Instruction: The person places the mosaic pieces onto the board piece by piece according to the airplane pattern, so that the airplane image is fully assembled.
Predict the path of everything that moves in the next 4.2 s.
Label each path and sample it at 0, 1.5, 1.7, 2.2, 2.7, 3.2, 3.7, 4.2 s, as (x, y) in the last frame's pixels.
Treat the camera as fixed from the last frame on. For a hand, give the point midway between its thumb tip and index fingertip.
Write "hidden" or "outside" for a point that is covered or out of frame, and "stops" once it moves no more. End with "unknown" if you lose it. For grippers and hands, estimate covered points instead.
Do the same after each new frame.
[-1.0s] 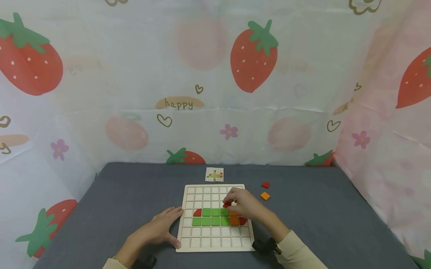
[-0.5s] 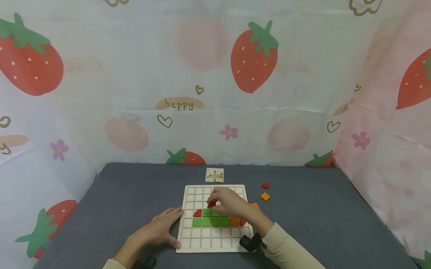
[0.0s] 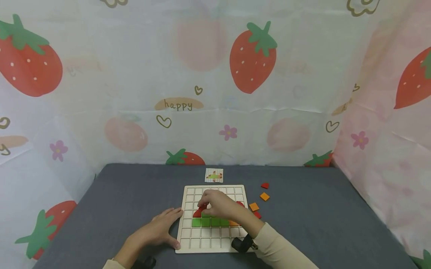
red quarter-circle tile: (203, 208) (186, 222) stops
right hand: (199, 205) (186, 219) (186, 219) (186, 220) (190, 212) (207, 200) (227, 192) (242, 190)

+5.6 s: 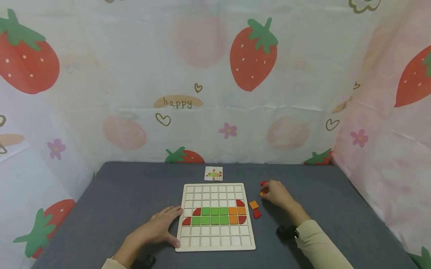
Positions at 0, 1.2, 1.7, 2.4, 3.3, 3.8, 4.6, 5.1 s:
orange square tile: (263, 193) (234, 194) (221, 195) (214, 200) stops
right hand: (256, 191) (228, 191) (215, 193) (209, 199) (209, 199) (217, 192) (238, 180) (246, 178)

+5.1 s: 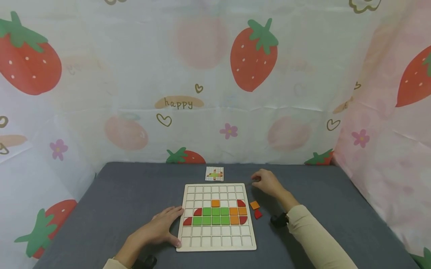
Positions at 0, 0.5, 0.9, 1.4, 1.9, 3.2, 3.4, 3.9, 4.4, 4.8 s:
red quarter-circle tile: hidden hidden (264, 183) (264, 183) (265, 182) (240, 184) (236, 185) (223, 189) (217, 191) (215, 194)
right hand: (247, 178) (254, 179) (258, 180) (258, 181) (258, 181) (234, 183) (230, 184) (219, 187) (213, 190) (211, 192)

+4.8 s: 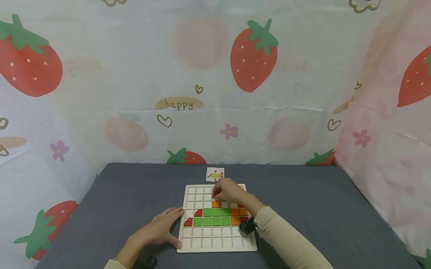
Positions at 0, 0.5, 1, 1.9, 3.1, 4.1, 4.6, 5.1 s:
right hand: (211, 193) (211, 194) (212, 192) (235, 188) (246, 201) (247, 201) (247, 201) (241, 205)

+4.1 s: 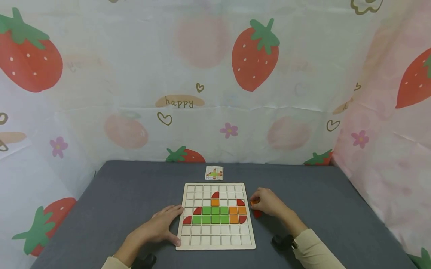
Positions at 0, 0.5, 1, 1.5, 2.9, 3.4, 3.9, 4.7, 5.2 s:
orange square tile: (255, 201) (256, 202) (248, 208) (240, 212) (217, 225) (215, 228) stops
right hand: (246, 200) (246, 200) (240, 204) (231, 208) (210, 223) (210, 224) (212, 223) (243, 202) (248, 204)

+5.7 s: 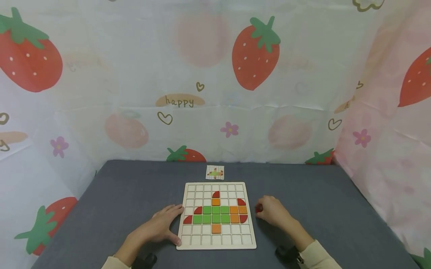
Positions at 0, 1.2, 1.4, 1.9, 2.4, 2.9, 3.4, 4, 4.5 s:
red quarter-circle tile: (259, 208) (257, 212) (253, 213) (242, 217) (230, 221) (218, 229) (215, 237) stops
right hand: (251, 208) (248, 209) (245, 210) (236, 213) (225, 218) (213, 225) (211, 234) stops

